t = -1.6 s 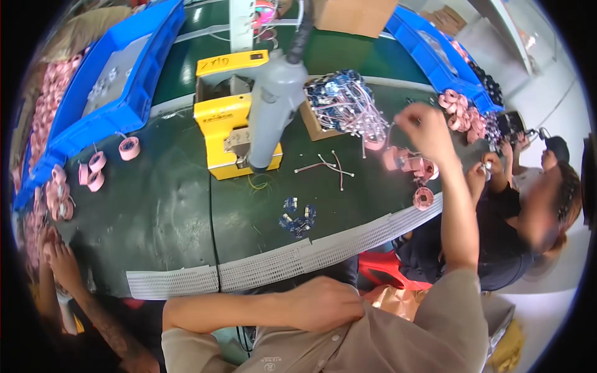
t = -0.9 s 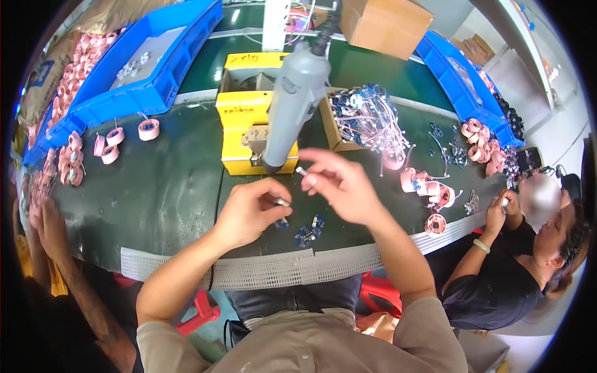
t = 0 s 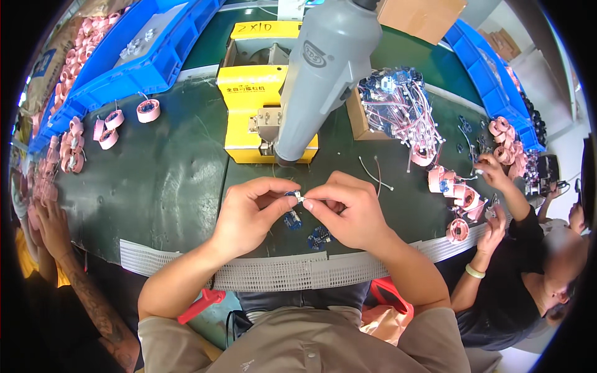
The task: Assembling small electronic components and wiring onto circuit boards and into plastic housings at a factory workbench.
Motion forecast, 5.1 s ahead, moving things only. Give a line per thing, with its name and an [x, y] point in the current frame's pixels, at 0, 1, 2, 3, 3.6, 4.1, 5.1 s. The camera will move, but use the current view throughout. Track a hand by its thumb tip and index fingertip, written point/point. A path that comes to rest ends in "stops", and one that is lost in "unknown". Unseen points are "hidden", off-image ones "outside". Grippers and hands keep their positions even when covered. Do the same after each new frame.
small blue circuit board: [291, 195] [293, 199] [366, 178] hidden hidden hidden hidden
small blue circuit board: [292, 220] [292, 220] [292, 220] [297, 202] [299, 199] [300, 202] hidden
short wire with white connectors: [304, 200] [305, 204] [383, 178] hidden hidden hidden hidden
short wire with white connectors: [371, 176] [371, 176] [371, 176] [314, 205] [311, 206] [314, 210] hidden
left hand: [293, 201]/[297, 190] [294, 205]/[300, 192] [298, 227]/[305, 197] [296, 202]/[302, 191] [298, 201]/[302, 188] [299, 205]/[302, 195] [320, 251]/[331, 217]
right hand: [309, 203]/[309, 197] [309, 208]/[312, 205] [377, 188]/[380, 180] [317, 205]/[313, 180] [314, 203]/[314, 199] [314, 210]/[316, 208] [473, 151]/[476, 152]

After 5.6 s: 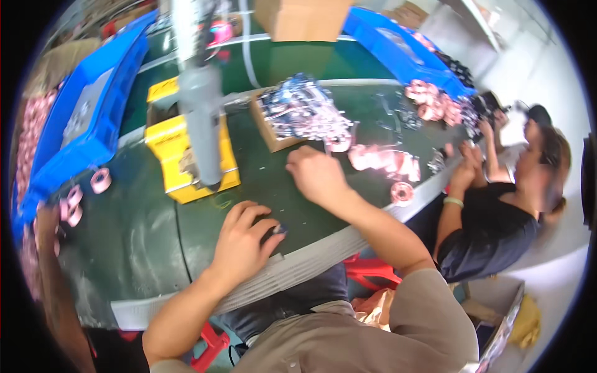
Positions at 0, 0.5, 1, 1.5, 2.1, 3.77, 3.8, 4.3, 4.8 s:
cardboard tray of wired circuit boards: [294, 113] [294, 113] [294, 113] [294, 113] [294, 113] [297, 113] [301, 111] [361, 105] [372, 100]
small blue circuit board: [278, 229] [239, 221] [238, 212] [252, 228] hidden hidden hidden hidden hidden
short wire with white connectors: [273, 184] [243, 195] [250, 211] [259, 223] hidden hidden hidden hidden hidden
bunch of round pink housings: [387, 163] [387, 163] [387, 163] [387, 163] [387, 163] [387, 163] [387, 163] [387, 163] [370, 154]
left hand: [279, 238]/[276, 225] [233, 223]/[239, 216] [240, 219]/[238, 205] [249, 231]/[250, 221] [271, 252]/[266, 237] [281, 175]/[271, 181] [281, 175]/[271, 181] [281, 181]/[272, 184] [344, 133]/[332, 112]
right hand: [291, 168]/[296, 164] [241, 196]/[234, 191] [250, 214]/[250, 212] [258, 228]/[259, 224] [377, 115]/[384, 106] [332, 107]/[331, 111] [336, 105]/[335, 109] [390, 103]/[381, 99] [380, 138]/[389, 133]

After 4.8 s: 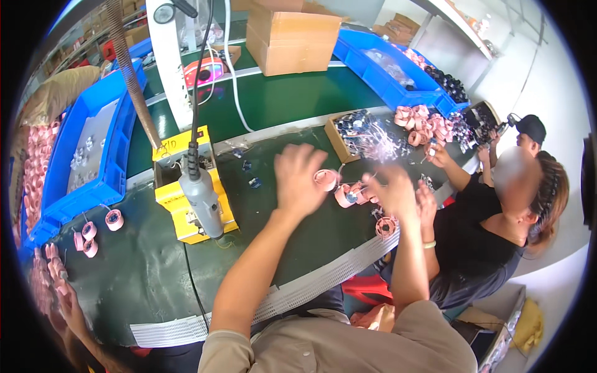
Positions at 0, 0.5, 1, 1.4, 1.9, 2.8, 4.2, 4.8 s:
round pink housing with wired board: hidden hidden [278, 259] [219, 282] [218, 273] [212, 273] [209, 269] [213, 272]
bunch of round pink housings: [357, 194] [371, 201] [294, 226] [290, 225] stops
left hand: [334, 176]/[322, 156] [356, 216]/[356, 193] [275, 274]/[264, 243] [241, 294]/[216, 271] [237, 284]/[215, 261] [197, 257]/[219, 252] [198, 270]/[205, 244] [203, 277]/[211, 246]
right hand: [368, 178]/[377, 170] [359, 220]/[374, 201] [296, 238]/[298, 215] [239, 285]/[240, 272] [223, 269]/[219, 250] [229, 281]/[231, 278] [222, 270]/[211, 261] [221, 274]/[217, 266]

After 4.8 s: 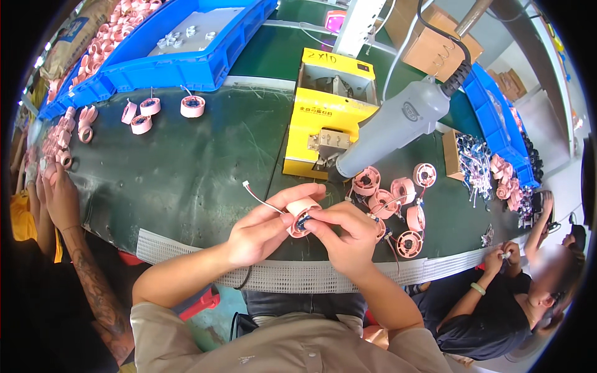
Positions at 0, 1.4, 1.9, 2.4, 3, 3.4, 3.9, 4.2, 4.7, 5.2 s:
gray electric screwdriver: [394, 126] [417, 131] [384, 157] [364, 167] [416, 112] stops
round pink housing with wired board: [302, 216] [295, 211] [294, 213] [285, 209] [155, 125] stops
round pink housing with wired board: [376, 227] [376, 227] [376, 227] [376, 227] [318, 246] [302, 227] [291, 219] [291, 234] [294, 227] [288, 204]
left hand: [293, 216]/[316, 186] [294, 206]/[303, 197] [294, 203]/[303, 199] [289, 200]/[297, 198] [316, 233]/[330, 242] [310, 247]/[317, 205] [286, 188]/[310, 199] [288, 195]/[308, 223] [296, 198]/[311, 211] [282, 188]/[299, 179]
right hand: [309, 223]/[311, 212] [340, 142]/[377, 103] [299, 180]/[325, 147] [288, 206]/[326, 149] [310, 269]/[322, 262] [311, 237]/[322, 216] [328, 225]/[310, 224] [319, 234]/[318, 219] [302, 230]/[306, 231] [315, 225]/[315, 211]

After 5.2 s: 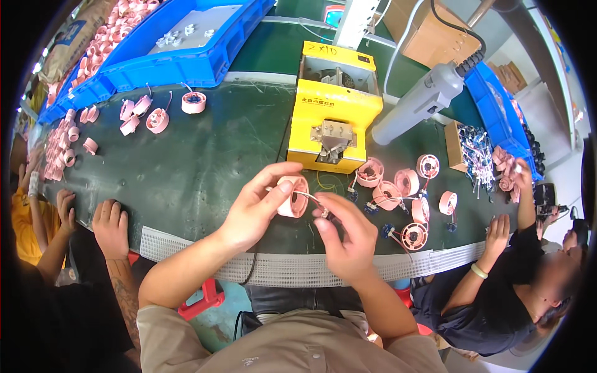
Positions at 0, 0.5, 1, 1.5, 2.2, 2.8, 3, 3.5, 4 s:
gray electric screwdriver: [419, 103] [419, 103] [419, 103] [437, 92] [400, 150] [392, 158] [405, 152] [411, 86] [409, 137]
round pink housing with wired board: [292, 196] [302, 207] [301, 208] [299, 204] [300, 203] [302, 200] [302, 201] [292, 183] [299, 194]
left hand: [286, 179]/[303, 170] [292, 198]/[315, 174] [303, 205]/[313, 189] [300, 197]/[309, 188] [301, 195]/[312, 187] [301, 193]/[311, 186] [303, 196]/[313, 187] [288, 181]/[296, 161] [298, 187]/[306, 180]
right hand: [320, 216]/[320, 202] [305, 216]/[312, 202] [372, 154]/[426, 133] [373, 81]/[387, 76] [324, 158]/[351, 131] [315, 171]/[338, 146] [327, 161]/[353, 131] [349, 87]/[370, 78] [341, 137]/[362, 111]

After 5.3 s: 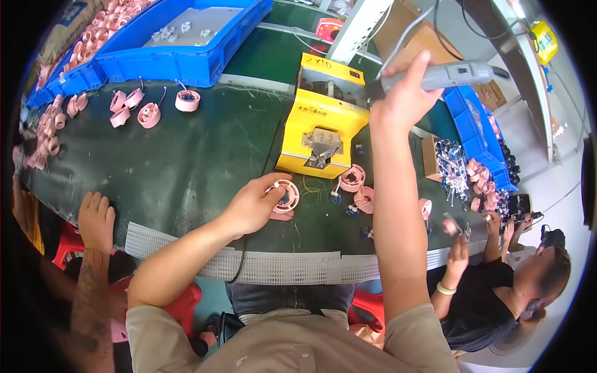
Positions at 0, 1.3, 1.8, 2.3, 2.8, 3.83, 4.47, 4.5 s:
gray electric screwdriver: [434, 78] [403, 143] [377, 143] [364, 153] [376, 145] [389, 120] stops
round pink housing with wired board: [283, 196] [285, 194] [284, 195] [273, 194] [145, 104] [145, 104] hidden hidden
left hand: [283, 187]/[291, 182] [285, 186]/[293, 181] [286, 185]/[295, 182] [280, 183]/[287, 180] [215, 119]/[214, 108] [310, 69]/[307, 66] outside outside
right hand: [428, 49]/[428, 59] [338, 138]/[356, 115] [310, 149]/[326, 125] [294, 171]/[312, 136] [317, 169]/[360, 135] [289, 214]/[292, 206] [405, 132]/[401, 129] [412, 118]/[408, 114]

